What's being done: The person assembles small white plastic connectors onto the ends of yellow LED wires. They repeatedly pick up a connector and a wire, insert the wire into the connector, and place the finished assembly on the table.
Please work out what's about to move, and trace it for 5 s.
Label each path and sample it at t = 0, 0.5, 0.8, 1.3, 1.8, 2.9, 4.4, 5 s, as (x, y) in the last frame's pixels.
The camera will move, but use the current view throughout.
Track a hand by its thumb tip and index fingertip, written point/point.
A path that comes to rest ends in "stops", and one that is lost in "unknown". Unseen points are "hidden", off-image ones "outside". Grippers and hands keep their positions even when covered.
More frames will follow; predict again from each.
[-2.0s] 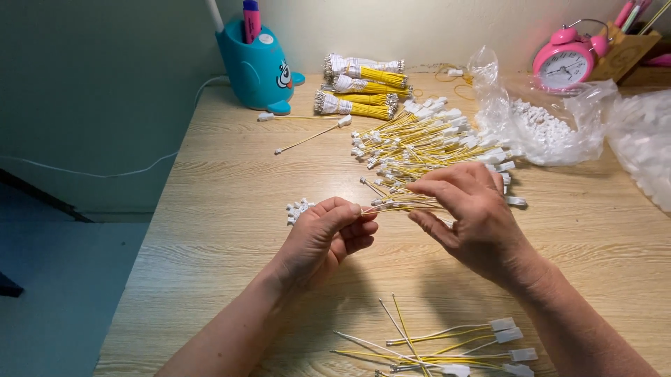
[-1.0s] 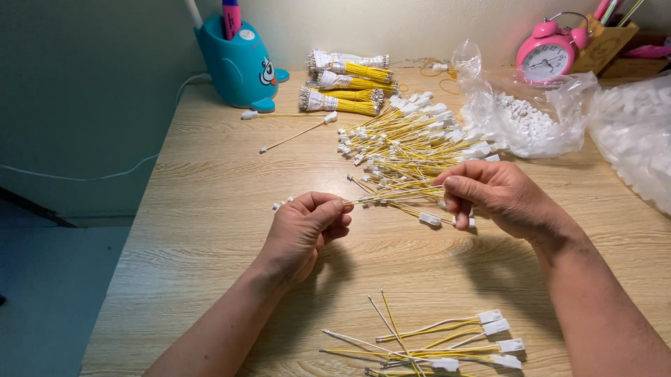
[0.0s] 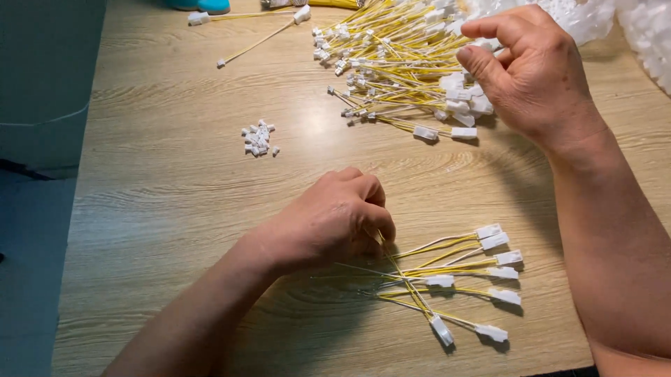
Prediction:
yellow and white wire pair with white plug: (388, 276) (394, 245) (377, 226) (397, 165) (399, 162) (402, 149) (406, 144) (406, 146)
yellow and white wire pair with white plug: (413, 292) (408, 257) (378, 238) stops
small white plastic connector: hidden hidden hidden hidden hidden (259, 122) (345, 141) (347, 143)
left hand: (383, 252)/(386, 246) (369, 227)/(366, 223) (359, 212)/(353, 205) (334, 165)/(356, 161) (342, 159)/(350, 159) (274, 118)/(272, 112) (344, 146)/(347, 135) (342, 147)/(351, 133)
right hand: (465, 51)/(464, 28) (421, 209)/(419, 201) (398, 243)/(409, 228) (434, 184)/(456, 181) (434, 179)/(460, 176) (368, 149)/(367, 149) (370, 149)/(370, 146) (371, 146)/(372, 146)

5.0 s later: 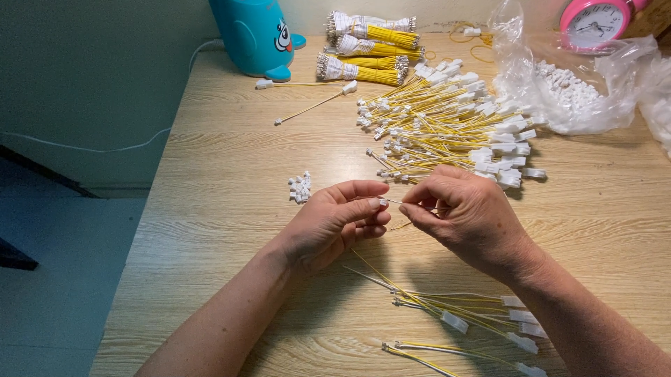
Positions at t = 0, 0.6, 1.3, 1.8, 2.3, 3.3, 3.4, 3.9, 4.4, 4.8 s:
yellow and white wire pair with white plug: (438, 212) (440, 212) (440, 214) (441, 214) (453, 205) (465, 167) (464, 168) (467, 172) stops
small white plastic connector: (383, 201) (383, 202) (384, 204) (383, 202) (393, 191) (406, 158) (406, 158) (406, 165) (410, 167) (411, 167)
left hand: (378, 205)/(386, 192) (378, 202)/(382, 187) (381, 204)/(383, 186) (381, 202)/(381, 183) (389, 192)/(388, 175) (401, 160)/(399, 144) (400, 161)/(399, 144) (405, 164)/(401, 145) stops
right hand: (405, 207)/(406, 207) (404, 210)/(404, 209) (403, 209)/(407, 212) (405, 208)/(403, 210) (417, 194)/(416, 197) (424, 162)/(427, 166) (424, 164)/(427, 168) stops

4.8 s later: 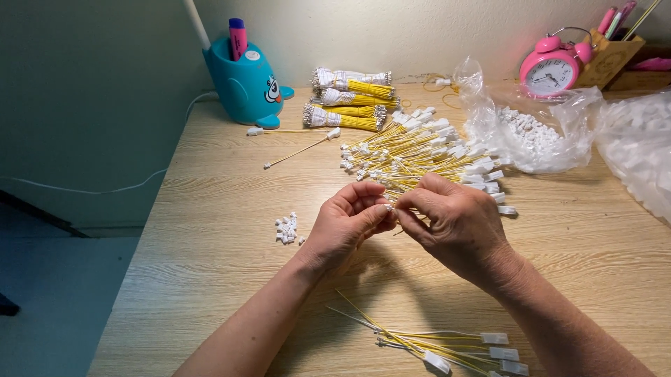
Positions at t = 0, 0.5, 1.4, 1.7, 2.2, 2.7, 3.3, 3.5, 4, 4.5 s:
small white plastic connector: (389, 207) (390, 209) (379, 198) (385, 201) (386, 205) stops
left hand: (387, 206)/(382, 188) (387, 207)/(381, 189) (374, 198)/(368, 185) (379, 202)/(374, 187) (382, 205)/(376, 189) (384, 207)/(377, 191) stops
right hand: (398, 206)/(402, 213) (398, 207)/(401, 215) (396, 212)/(386, 208) (396, 207)/(397, 208) (395, 209)/(402, 210) (400, 208)/(410, 213) stops

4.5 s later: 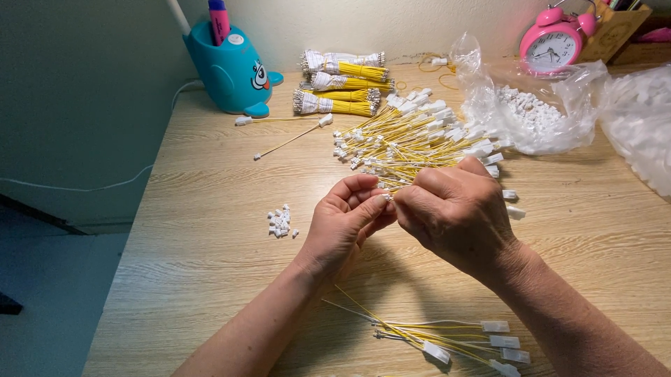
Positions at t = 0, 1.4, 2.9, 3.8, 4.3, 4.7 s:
yellow and white wire pair with white plug: (438, 209) (430, 192) (421, 172) hidden hidden hidden
yellow and white wire pair with white plug: (386, 326) (386, 326) (386, 326) (386, 322) (400, 249) (412, 244)
small white plastic connector: (387, 196) (378, 190) (371, 187) hidden hidden hidden
left hand: (382, 198)/(374, 183) (372, 185)/(377, 178) (367, 188)/(366, 167) (379, 204)/(391, 191) (372, 227)/(382, 249) (385, 246)/(383, 259)
right hand: (394, 198)/(406, 205) (410, 191)/(404, 166) (461, 154)/(458, 150) (426, 340)/(441, 331) (434, 242)/(446, 235) (445, 236)/(460, 232)

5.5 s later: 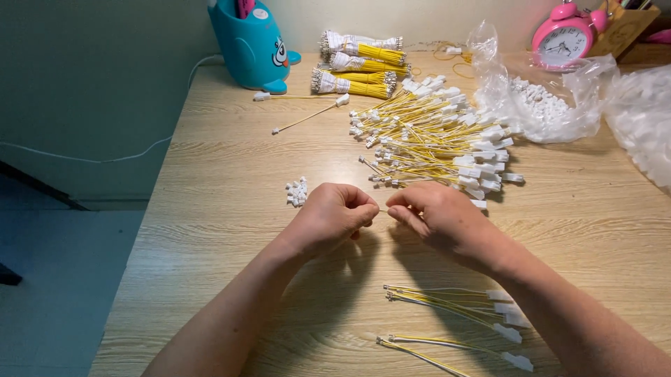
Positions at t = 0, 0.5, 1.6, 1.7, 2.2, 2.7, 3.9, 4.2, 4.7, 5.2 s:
yellow and white wire pair with white plug: (414, 216) (413, 208) (421, 211) (420, 210) (421, 211) (423, 210) (429, 211) stops
small white plastic connector: hidden hidden hidden hidden (310, 203) (314, 209) (376, 198) (378, 201) (383, 205) (385, 204)
left hand: (375, 214)/(376, 214) (372, 207)/(373, 209) (374, 204)/(372, 206) (374, 203)/(372, 205) (303, 183)/(311, 172) (315, 208)/(309, 206) (373, 196)/(377, 192) (373, 200)/(375, 194) (382, 207)/(379, 188) (384, 206)/(380, 186)
right hand: (389, 211)/(395, 212) (387, 201)/(383, 209) (385, 211)/(384, 208) (385, 207)/(382, 205) (386, 207)/(383, 204) (389, 204)/(387, 203) (395, 202)/(393, 206) (394, 203)/(393, 207) (395, 206)/(401, 210) (395, 205)/(396, 212)

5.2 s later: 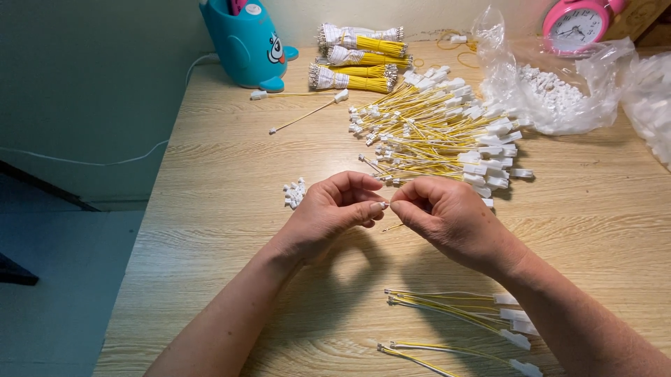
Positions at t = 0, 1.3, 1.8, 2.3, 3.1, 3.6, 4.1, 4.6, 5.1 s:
yellow and white wire pair with white plug: (434, 216) (436, 216) (434, 203) (425, 193) (430, 199) stops
small white plastic connector: (384, 205) (388, 206) (378, 192) (376, 191) (379, 194) (382, 196) stops
left hand: (383, 208)/(379, 186) (389, 210)/(385, 184) (376, 195)/(377, 184) (374, 192)/(377, 183) (376, 195)/(379, 185) (377, 198)/(380, 187) stops
right hand: (394, 207)/(395, 214) (390, 206)/(399, 212) (394, 196)/(392, 203) (407, 197)/(402, 202) (398, 197)/(402, 204) (400, 196)/(407, 205) (403, 194)/(411, 202) (401, 196)/(411, 203) (397, 195)/(407, 203)

